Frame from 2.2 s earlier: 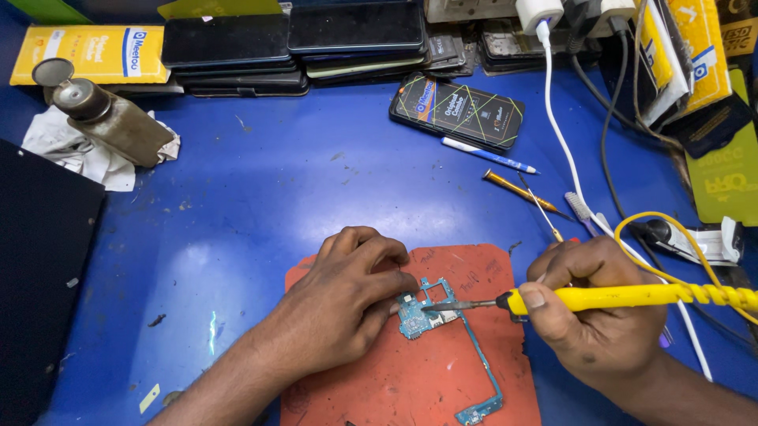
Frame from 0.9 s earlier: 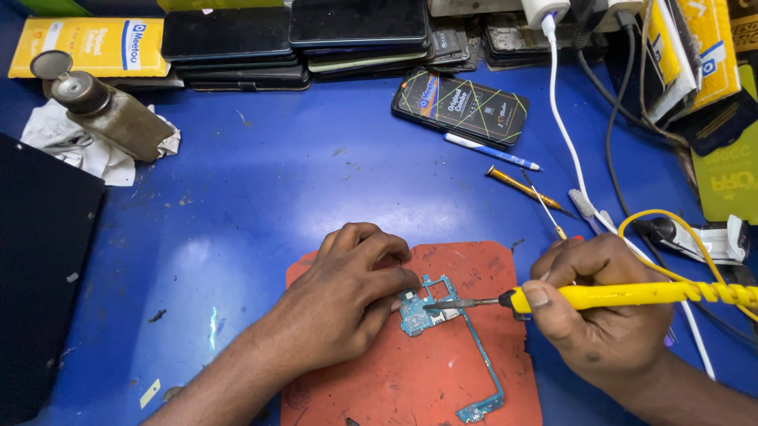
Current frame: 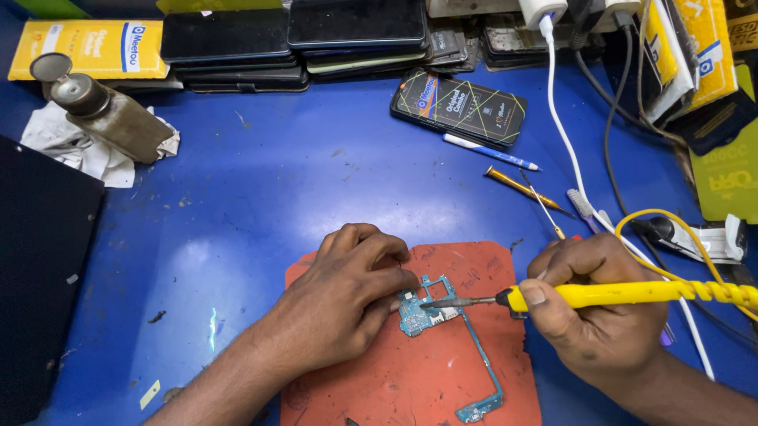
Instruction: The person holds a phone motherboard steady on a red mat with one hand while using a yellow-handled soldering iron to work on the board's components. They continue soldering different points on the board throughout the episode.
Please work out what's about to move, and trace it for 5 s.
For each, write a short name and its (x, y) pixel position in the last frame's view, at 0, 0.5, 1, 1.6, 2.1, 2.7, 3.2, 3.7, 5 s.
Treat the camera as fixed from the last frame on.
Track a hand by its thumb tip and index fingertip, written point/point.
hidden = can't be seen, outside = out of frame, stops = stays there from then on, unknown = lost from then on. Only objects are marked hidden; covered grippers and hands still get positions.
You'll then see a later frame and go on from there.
blue phone motherboard: (436, 310) (436, 310) (436, 310) (436, 309) (438, 309) (438, 308) (437, 310) (436, 310) (430, 295)
left hand: (390, 305)/(411, 288) (391, 305)/(412, 288) (390, 305)/(411, 288) (391, 304)/(412, 287) (394, 305)/(414, 285) (398, 303)/(414, 287) (398, 306)/(413, 289) (395, 304)/(414, 288) (399, 323)/(396, 295)
right hand: (530, 284)/(557, 280) (526, 285)/(553, 281) (524, 288)/(551, 282) (524, 282)/(550, 278) (534, 273)/(560, 269) (545, 270)/(570, 267) (535, 280)/(562, 275) (532, 289)/(557, 280) (546, 285)/(571, 278)

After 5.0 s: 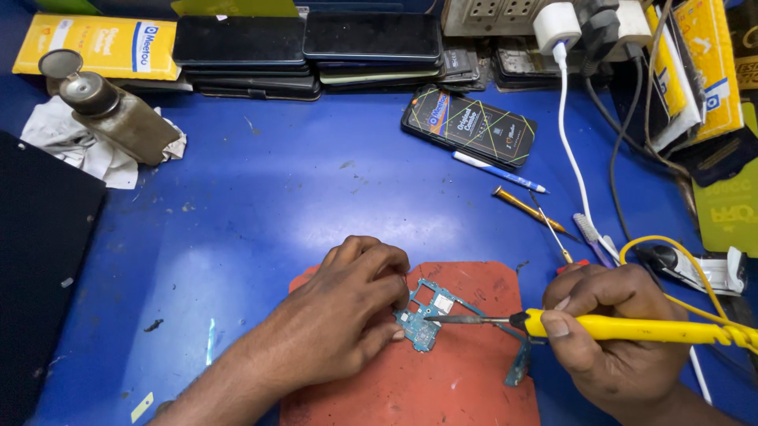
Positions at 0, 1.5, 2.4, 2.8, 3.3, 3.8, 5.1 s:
yellow-handled soldering iron: (595, 327) (632, 286) (604, 299) (596, 294) (591, 294) (590, 298) (588, 301)
blue phone motherboard: (434, 312) (423, 322) (424, 334) stops
left hand: (401, 340)/(399, 311) (389, 339)/(410, 286) (407, 366)/(419, 290) (403, 368)/(421, 295) stops
right hand: (551, 310)/(577, 304) (611, 270)/(628, 274) (570, 284)/(595, 282) (556, 282)/(581, 276) (549, 282)/(574, 276) (550, 284)/(576, 281) (543, 291)/(566, 284)

